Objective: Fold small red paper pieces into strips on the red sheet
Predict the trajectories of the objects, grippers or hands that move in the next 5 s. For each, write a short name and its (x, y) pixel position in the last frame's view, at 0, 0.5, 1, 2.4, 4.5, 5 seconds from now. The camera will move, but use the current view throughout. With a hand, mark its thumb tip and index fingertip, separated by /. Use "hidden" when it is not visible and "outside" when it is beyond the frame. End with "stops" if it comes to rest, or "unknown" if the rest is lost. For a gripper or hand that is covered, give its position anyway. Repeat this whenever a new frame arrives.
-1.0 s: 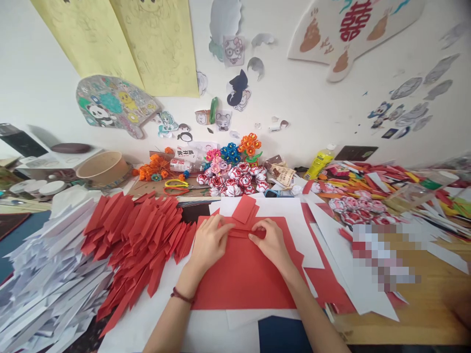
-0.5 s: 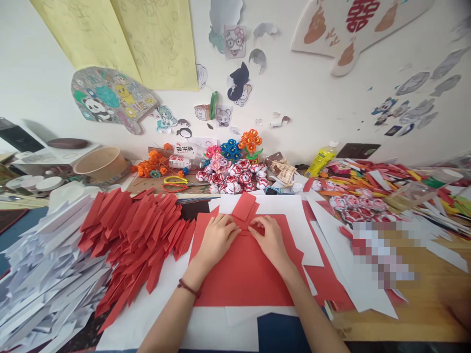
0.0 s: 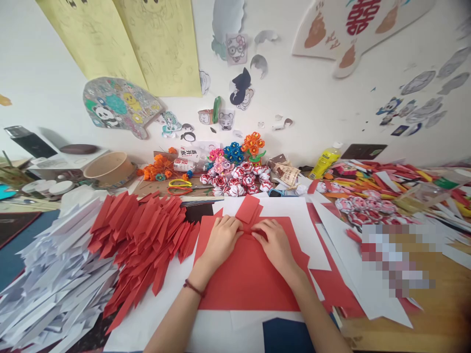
folded red paper strip: (247, 229) (246, 232) (244, 235) (238, 249) hidden hidden
left hand: (241, 231)/(241, 232) (237, 234)/(237, 235) (231, 239)/(235, 239) (225, 263)/(230, 259) unknown
right hand: (256, 232)/(253, 232) (264, 235)/(252, 238) (264, 242)/(251, 241) (262, 245)/(255, 243) (252, 209)/(249, 210) (269, 197)/(264, 196)

